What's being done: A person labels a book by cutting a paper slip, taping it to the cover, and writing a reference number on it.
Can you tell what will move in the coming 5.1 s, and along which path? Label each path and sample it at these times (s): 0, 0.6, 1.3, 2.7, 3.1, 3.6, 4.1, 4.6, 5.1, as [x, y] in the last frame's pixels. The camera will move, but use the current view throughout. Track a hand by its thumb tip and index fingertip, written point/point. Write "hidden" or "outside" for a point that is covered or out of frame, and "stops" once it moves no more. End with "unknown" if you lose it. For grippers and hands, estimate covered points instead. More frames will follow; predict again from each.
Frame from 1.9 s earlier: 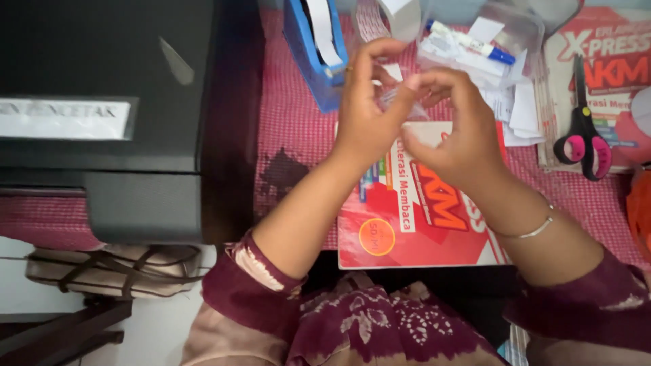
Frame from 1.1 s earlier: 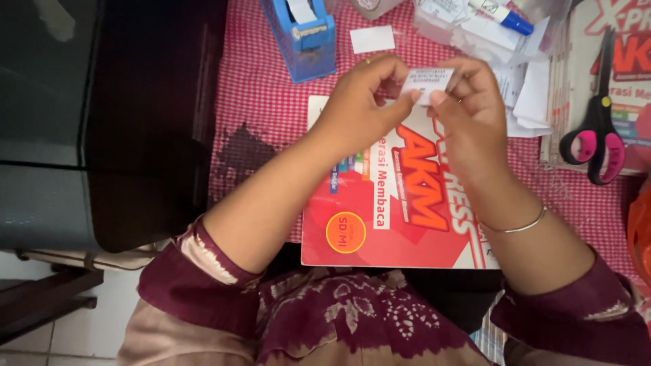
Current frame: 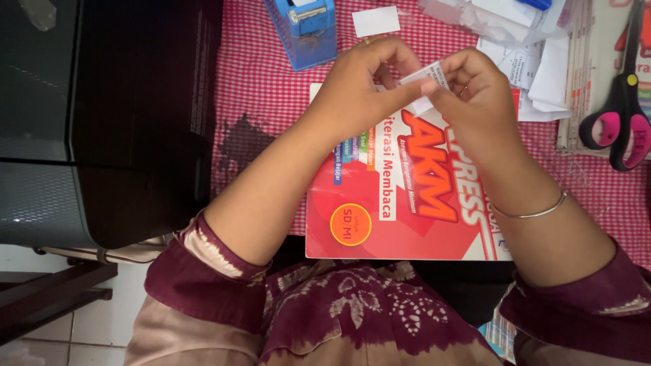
red AKM workbook: [412, 175] [412, 175] [412, 175] [412, 175] [412, 175] [412, 175] [408, 175] [406, 174] [417, 197]
printed paper slip with clear tape: [425, 83] [421, 79] [424, 66] [421, 52] [420, 48] [423, 89] [570, 246] [614, 304] [607, 287]
clear plastic ruler: [577, 178] [577, 178] [577, 178] [577, 178] [577, 178] [577, 178] [577, 178] [603, 246] [589, 248]
left hand: [432, 85]/[413, 80] [411, 74]/[403, 74] [413, 61]/[395, 67] [407, 49]/[392, 55] [406, 49]/[391, 56] [417, 86]/[402, 86] [420, 124]/[415, 79] [416, 113]/[413, 89] [429, 131]/[435, 105]
right hand: [423, 80]/[439, 78] [420, 87]/[432, 70] [409, 90]/[410, 81] [411, 95]/[425, 87] [411, 94]/[433, 71] [428, 84]/[438, 78] [577, 238]/[593, 246] [624, 296]/[639, 306] [612, 279]/[619, 287]

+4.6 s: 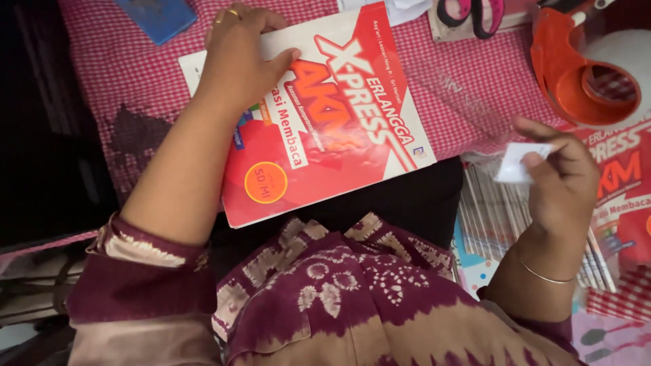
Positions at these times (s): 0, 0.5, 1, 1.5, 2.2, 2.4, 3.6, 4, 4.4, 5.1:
red AKM workbook: [308, 114] [315, 128] [308, 150] [317, 141] [310, 136] [302, 131] [291, 125] stops
printed paper slip with clear tape: [522, 163] [519, 152] [413, 229] [421, 211] [278, 84] [268, 86] [273, 83] stops
clear plastic ruler: [465, 102] [469, 114] [348, 150] [300, 86] [241, 61] [227, 46] [206, 37] stops
left hand: [296, 52]/[282, 28] [303, 61]/[297, 32] [377, 184]/[375, 156] [233, 88]/[242, 92] [228, 79]/[188, 47] [225, 60]/[206, 30] [202, 47]/[205, 25] stops
right hand: [527, 152]/[541, 155] [521, 144]/[528, 148] [414, 222]/[415, 213] [421, 201]/[425, 194] [270, 80]/[253, 81] [266, 79]/[258, 80] [269, 74]/[260, 79] stops

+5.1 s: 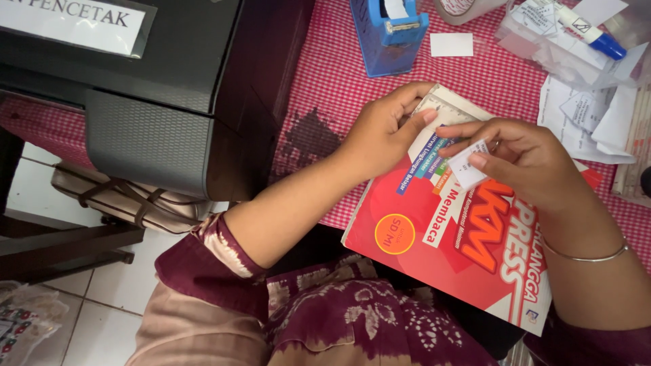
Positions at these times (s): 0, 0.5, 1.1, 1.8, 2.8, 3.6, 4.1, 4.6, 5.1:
printed paper slip with clear tape: [470, 164] [469, 164] [519, 125] [474, 108] [475, 102] stops
clear plastic ruler: [478, 122] [480, 121] [486, 134] [492, 139] [491, 136] stops
right hand: [473, 155]/[460, 154] [473, 155]/[462, 155] [518, 117]/[525, 104] [477, 108]/[490, 103] [476, 103]/[488, 95] [475, 99]/[485, 93] [474, 98]/[486, 93] [469, 100]/[485, 94] [468, 100]/[485, 97]

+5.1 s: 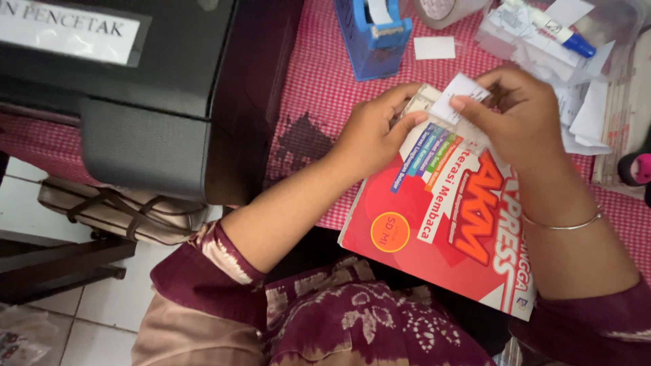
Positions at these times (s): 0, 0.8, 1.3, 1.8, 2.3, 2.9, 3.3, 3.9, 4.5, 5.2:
clear plastic ruler: [474, 133] [507, 130] [511, 133] [494, 136] [480, 131] [481, 133] [483, 137] [480, 138] [489, 157] [444, 183]
left hand: [424, 116]/[430, 92] [421, 113]/[428, 87] [422, 115]/[429, 88] [421, 113]/[428, 88] [423, 116]/[430, 95] [424, 115]/[430, 96] [423, 115]/[428, 95] [416, 133]/[432, 94] [436, 99]/[409, 113] [437, 114]/[428, 111]
right hand: [454, 100]/[469, 96] [448, 104]/[463, 93] [448, 103]/[463, 94] [447, 104]/[463, 94] [450, 99]/[467, 97] [450, 98]/[469, 96] [447, 100]/[478, 74] [449, 98]/[483, 76] [445, 101]/[475, 82] [443, 101]/[476, 82]

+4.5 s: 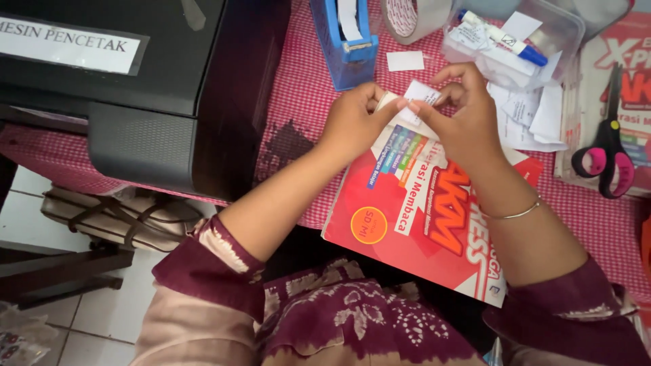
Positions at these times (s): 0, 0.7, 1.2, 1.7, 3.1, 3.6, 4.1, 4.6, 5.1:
printed paper slip with clear tape: [419, 101] [418, 103] [415, 103] [418, 103] [409, 109] [412, 116] [412, 117] [411, 117] [396, 120]
clear plastic ruler: [427, 135] [393, 160] stops
left hand: [405, 101]/[382, 115] [407, 115]/[401, 113] [413, 129]/[394, 116] [405, 114]/[391, 115] [396, 111]/[392, 107] [396, 116]/[390, 113] [396, 117]/[391, 114] [395, 114]/[386, 115] [373, 117]/[383, 94]
right hand: [413, 103]/[437, 85] [411, 104]/[438, 86] [410, 106]/[436, 87] [419, 115]/[432, 86] [410, 109]/[412, 102] [409, 120]/[414, 110] [405, 130]/[409, 112] [403, 125]/[411, 127] [433, 188]/[443, 151]

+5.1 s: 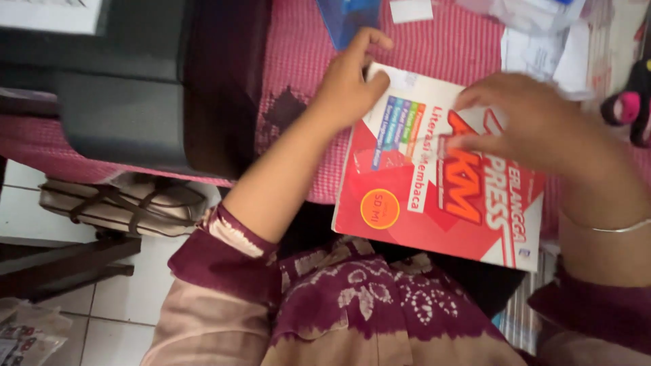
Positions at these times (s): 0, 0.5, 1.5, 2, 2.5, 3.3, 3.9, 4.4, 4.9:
red AKM workbook: [446, 170] [447, 190] [409, 162] [426, 166] [423, 169] [422, 157] [436, 145] [427, 157] [427, 157]
printed paper slip with clear tape: [405, 79] [379, 114] [320, 205] [351, 234] [343, 231] [345, 223] [357, 221] [349, 227] [349, 227]
clear plastic ruler: [412, 154] [501, 177] [563, 169] [564, 153] stops
small blank white label: hidden hidden hidden hidden hidden hidden [465, 126] [450, 149] [450, 149]
left hand: [379, 78]/[389, 50] [388, 120]/[384, 120] [326, 194]/[328, 193] [351, 207]/[357, 204] [347, 203]/[351, 167] [349, 192]/[349, 164] [359, 183]/[356, 144] [322, 148]/[319, 143] [331, 136]/[333, 130]
right hand: [448, 152]/[457, 111] [501, 187]/[508, 178] [561, 189]/[586, 175] [572, 182]/[590, 173] outside outside [458, 148]/[466, 118] outside [577, 2]/outside

